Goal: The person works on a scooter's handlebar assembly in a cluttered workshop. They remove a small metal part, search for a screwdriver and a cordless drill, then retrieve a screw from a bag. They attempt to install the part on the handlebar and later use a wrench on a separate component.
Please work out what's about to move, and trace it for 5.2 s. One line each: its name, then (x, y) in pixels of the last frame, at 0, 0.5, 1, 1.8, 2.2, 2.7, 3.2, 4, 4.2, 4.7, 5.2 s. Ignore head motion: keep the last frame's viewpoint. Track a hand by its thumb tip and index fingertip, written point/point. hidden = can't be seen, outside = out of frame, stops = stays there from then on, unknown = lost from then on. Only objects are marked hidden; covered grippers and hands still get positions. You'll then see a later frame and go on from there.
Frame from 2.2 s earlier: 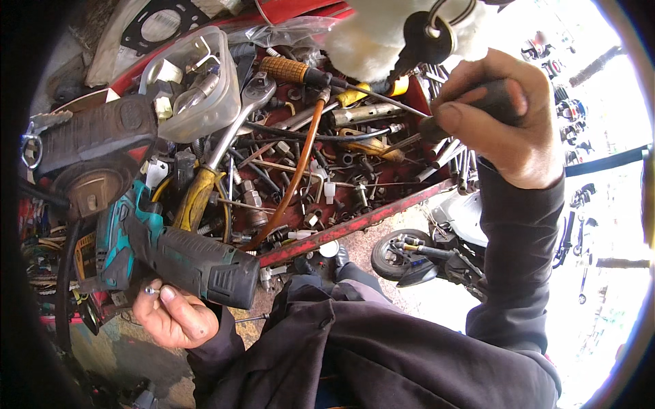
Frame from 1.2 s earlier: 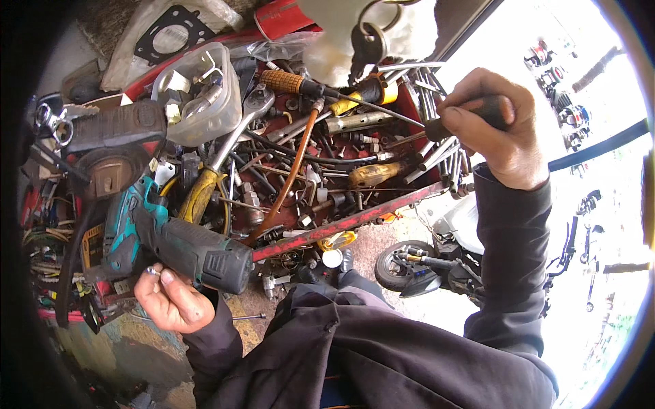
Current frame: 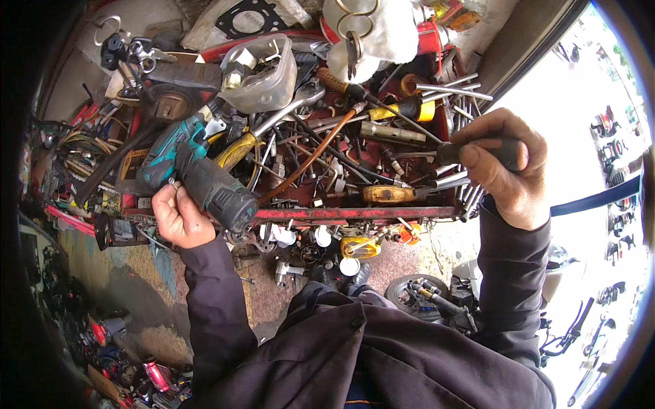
black and orange handled screwdriver: (476, 154) (474, 162) (347, 164) (393, 175) (393, 150) (402, 150) stops
small silver screw: (175, 184) (178, 181) (182, 182) (181, 180) (183, 179) (180, 198) (206, 248) (277, 263) (280, 266) (293, 272) (307, 278)
left hand: (177, 190)/(175, 183) (181, 187)/(178, 181) (186, 191)/(183, 182) (184, 188)/(182, 182) (186, 186)/(183, 180) (185, 206)/(182, 199) (210, 255)/(208, 250) (278, 267)/(276, 269) (281, 269)/(277, 270) (299, 283)/(298, 277) (298, 279)/(297, 280)
right hand: (459, 159)/(466, 143) (454, 165)/(462, 149) (325, 174)/(329, 151) (372, 185)/(375, 163) (384, 162)/(380, 143) (328, 172)/(326, 166) (330, 173)/(324, 165) (287, 261)/(279, 259) (290, 263)/(282, 262) (300, 275)/(295, 275) (318, 282)/(318, 283)

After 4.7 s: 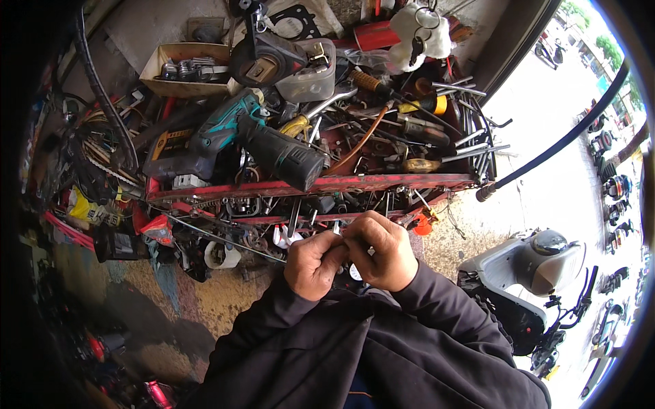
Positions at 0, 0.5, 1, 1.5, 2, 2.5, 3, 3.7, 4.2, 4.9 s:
small silver screw: (343, 238) (357, 241) (364, 246) (369, 245) (371, 243) (372, 244) (371, 245) (374, 244) (342, 242) (320, 237)
left hand: (347, 251)/(345, 246) (349, 243)/(346, 246) (358, 246)/(355, 250) (363, 244)/(360, 249) (369, 243)/(365, 244) (368, 245)/(367, 244) (366, 248)/(368, 245) (365, 252)/(370, 246) (327, 234)/(328, 234) (311, 242)/(311, 241)
right hand: (352, 239)/(350, 235) (368, 243)/(370, 243) (373, 246)/(376, 248) (380, 241)/(380, 245) (379, 247)/(378, 245) (380, 248)/(379, 245) (377, 252)/(378, 247) (384, 245)/(382, 241) (352, 245)/(351, 241) (288, 165)/(282, 117)

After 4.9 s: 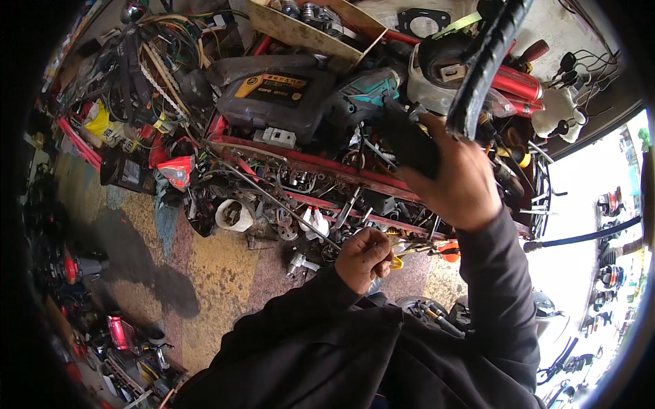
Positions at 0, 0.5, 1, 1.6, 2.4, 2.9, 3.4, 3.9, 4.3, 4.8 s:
small silver screw: (396, 243) (370, 226) (323, 141) (325, 132) (329, 122) (326, 122) (324, 122) (321, 127) (310, 130) (309, 125)
teal and black cordless drill: (389, 110) (468, 174) (532, 195) (494, 179) (494, 185) (506, 191) (519, 178) (545, 185) (513, 186) (541, 180)
left hand: (386, 246)/(385, 244) (360, 234)/(360, 232) (317, 153)/(314, 150) (322, 125)/(321, 125) (322, 129)/(319, 128) unknown
right hand: (415, 169)/(428, 119) (488, 250)/(475, 167) (551, 260)/(526, 220) (500, 257)/(483, 209) (502, 260)/(484, 219) (518, 266)/(496, 222) (526, 251)/(506, 209) (555, 253)/(529, 227) (532, 254)/(506, 216) (550, 247)/(523, 220)

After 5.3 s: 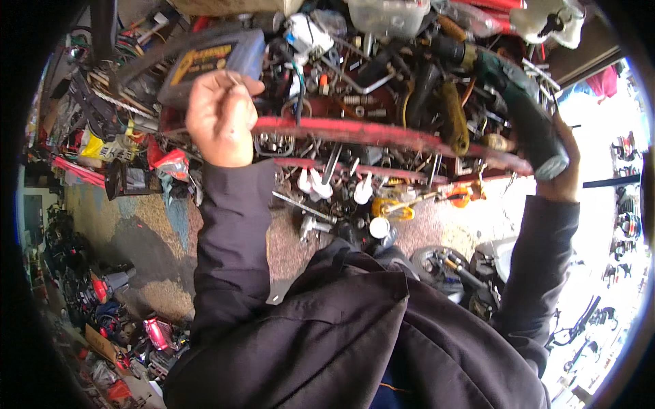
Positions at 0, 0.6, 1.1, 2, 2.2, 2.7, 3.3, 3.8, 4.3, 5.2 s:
small silver screw: (235, 82) (314, 254) (352, 317) (281, 322) (263, 310) (220, 296) (211, 265) (208, 247) (208, 213) (222, 189)
teal and black cordless drill: (507, 87) (507, 126) (507, 126) hidden hidden hidden hidden hidden hidden hidden
left hand: (237, 88)/(232, 79) (233, 251)/(229, 247) (348, 320)/(351, 315) (280, 318)/(281, 316) (268, 313)/(268, 311) (222, 300)/(223, 298) (185, 268)/(184, 267) (208, 249)/(208, 250) (209, 216)/(208, 216) (221, 190)/(220, 191)
right hand: (555, 118)/(526, 105) (528, 149)/(538, 127) (356, 324)/(356, 318) (280, 330)/(281, 326) (266, 329)/(266, 322) (224, 312)/(223, 306) (189, 276)/(186, 270) (215, 247)/(216, 243) (229, 226)/(231, 224) (246, 201)/(248, 203)

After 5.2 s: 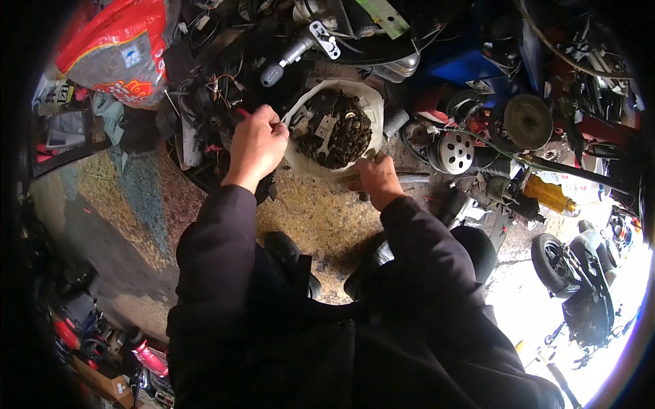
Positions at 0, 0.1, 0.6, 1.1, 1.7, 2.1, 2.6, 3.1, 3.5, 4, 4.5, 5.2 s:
small silver screw: (283, 120) (289, 123) (299, 120) hidden hidden hidden hidden hidden (277, 103) (285, 108) hidden hidden
white bag of screws and bolts: (334, 128) (335, 129) (343, 135) (351, 144) (357, 152) (359, 148) (355, 143) (336, 130) (336, 135) (344, 141) (351, 145) (356, 158)
left hand: (280, 123)/(274, 125) (289, 128)/(283, 129) (297, 122)/(291, 123) (310, 138)/(305, 138) (322, 146)/(318, 147) (322, 148)/(320, 148) (317, 145)/(314, 145) (292, 123)/(287, 126) (282, 111)/(284, 111) (289, 119)/(296, 113) (321, 131)/(304, 132) (328, 148)/(328, 151)
right hand: (354, 158)/(353, 162) (361, 162)/(356, 158) (367, 173)/(361, 162) (371, 179)/(367, 166) (375, 186)/(373, 172) (343, 146)/(342, 130) (338, 182)/(338, 172) (327, 168)/(326, 152) (329, 184)/(330, 163) (336, 185)/(333, 165) (340, 188)/(336, 167) (332, 154)/(333, 137)

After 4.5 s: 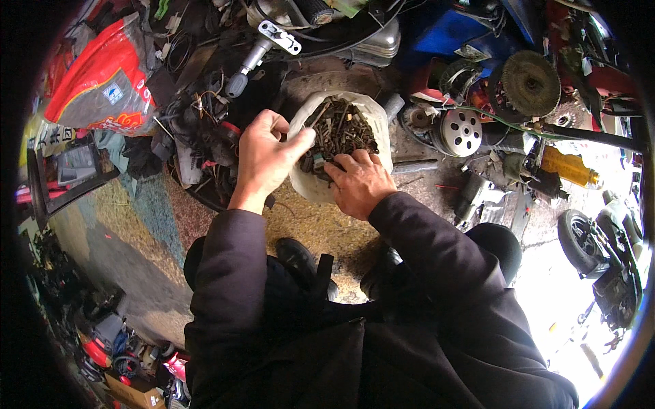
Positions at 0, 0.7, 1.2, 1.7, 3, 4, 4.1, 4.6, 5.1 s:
white bag of screws and bolts: (339, 141) (347, 154) (351, 150) (348, 147) (349, 148) (348, 154) (351, 153) (362, 161) (348, 158)
left hand: (301, 132)/(284, 135) (314, 148)/(314, 151) (308, 151)/(310, 149) (306, 145)/(307, 146) (307, 147)/(308, 146) (309, 148)/(309, 148) (311, 149)/(310, 149) (354, 199)/(356, 184) (305, 150)/(310, 143)
right hand: (337, 187)/(331, 166) (324, 153)/(324, 135) (334, 184)/(329, 154) (327, 174)/(326, 148) (327, 187)/(330, 160) (389, 144)/(403, 126) (393, 134)/(404, 119) (407, 179)/(408, 174) (386, 159)/(389, 162)

